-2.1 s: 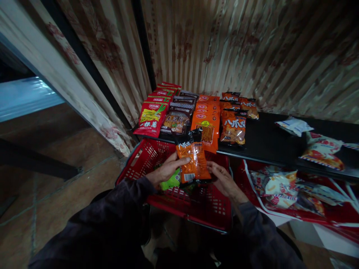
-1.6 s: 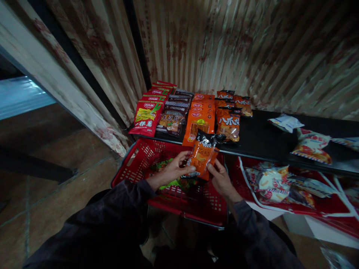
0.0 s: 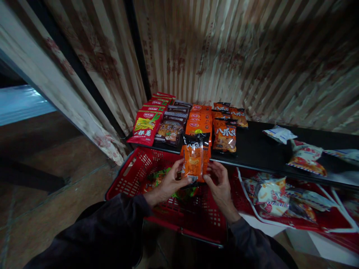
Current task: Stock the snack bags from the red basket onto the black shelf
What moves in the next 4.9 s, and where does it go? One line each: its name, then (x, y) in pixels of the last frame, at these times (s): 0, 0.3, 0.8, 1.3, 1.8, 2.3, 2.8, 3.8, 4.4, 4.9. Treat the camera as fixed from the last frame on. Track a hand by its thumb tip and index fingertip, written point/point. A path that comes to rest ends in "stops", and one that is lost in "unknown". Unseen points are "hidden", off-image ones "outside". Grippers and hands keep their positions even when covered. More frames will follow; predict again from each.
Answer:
orange snack bag with black ends: (195, 157) (197, 164) (199, 168) (191, 179) (185, 171) (184, 170) (187, 168) (183, 170) (185, 166) (215, 154)
left hand: (193, 179)/(188, 161) (196, 189)/(187, 162) (192, 192)/(199, 177) (185, 166)/(187, 163) (179, 160)/(179, 157) (179, 158)/(178, 156) (185, 170)/(180, 155) (170, 150)/(170, 155) (183, 166)/(179, 152) (217, 148)/(208, 134)
right hand: (204, 175)/(212, 163) (203, 179)/(203, 169) (202, 185)/(198, 171) (199, 184)/(190, 177) (197, 185)/(193, 174) (192, 184)/(190, 183) (194, 181)/(194, 179) (193, 185)/(192, 182) (195, 182)/(192, 178) (230, 156)/(216, 148)

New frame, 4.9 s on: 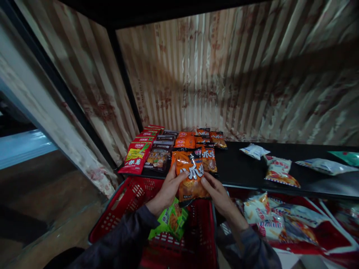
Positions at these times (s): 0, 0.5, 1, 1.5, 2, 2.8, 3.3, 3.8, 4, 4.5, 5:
orange snack bag with black ends: (191, 176) (220, 182) (221, 192) (213, 176) (219, 147) (238, 152) (225, 141) (222, 143) stops
left hand: (189, 171)/(185, 159) (223, 176)/(217, 163) (223, 188)/(220, 176) (211, 184)/(207, 177) (220, 154)/(215, 153) (240, 155)/(235, 153) unknown
right hand: (201, 178)/(194, 171) (233, 166)/(228, 170) (235, 162)/(239, 174) (234, 159)/(225, 162) (234, 163)/(227, 161) (248, 164)/(248, 163) (233, 148)/(232, 148) (230, 153)/(228, 152) (231, 155)/(230, 154) (229, 152)/(228, 149) (224, 143)/(225, 142)

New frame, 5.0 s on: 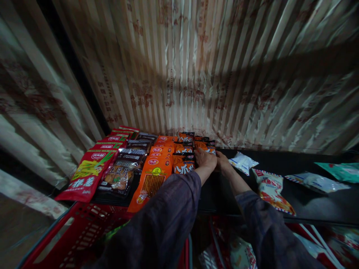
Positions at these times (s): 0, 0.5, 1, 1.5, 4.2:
orange snack bag with black ends: (206, 151) (206, 151) (206, 151) (206, 150) (199, 165)
left hand: (211, 154)/(200, 148) (207, 153)/(200, 149) (207, 153)/(200, 148) (211, 153)/(200, 148) outside
right hand: (209, 153)/(210, 151) (212, 151)/(213, 151) (212, 150)/(214, 150) (212, 151)/(215, 147) outside/(135, 261)

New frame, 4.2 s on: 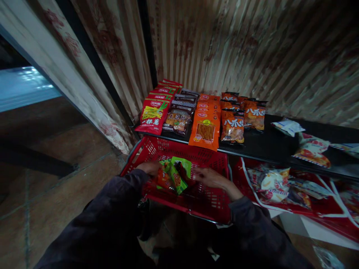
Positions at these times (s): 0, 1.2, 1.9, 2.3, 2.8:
orange snack bag with black ends: (162, 177) (201, 162) (204, 175) (201, 176) (199, 171)
left hand: (157, 177)/(161, 173) (192, 161)/(191, 164) (203, 207)/(215, 191) (187, 162)/(187, 162) (193, 181)/(192, 167)
right hand: (192, 178)/(189, 173) (218, 161)/(213, 156) (212, 163)/(206, 161) (210, 164)/(206, 161) (217, 160)/(210, 158)

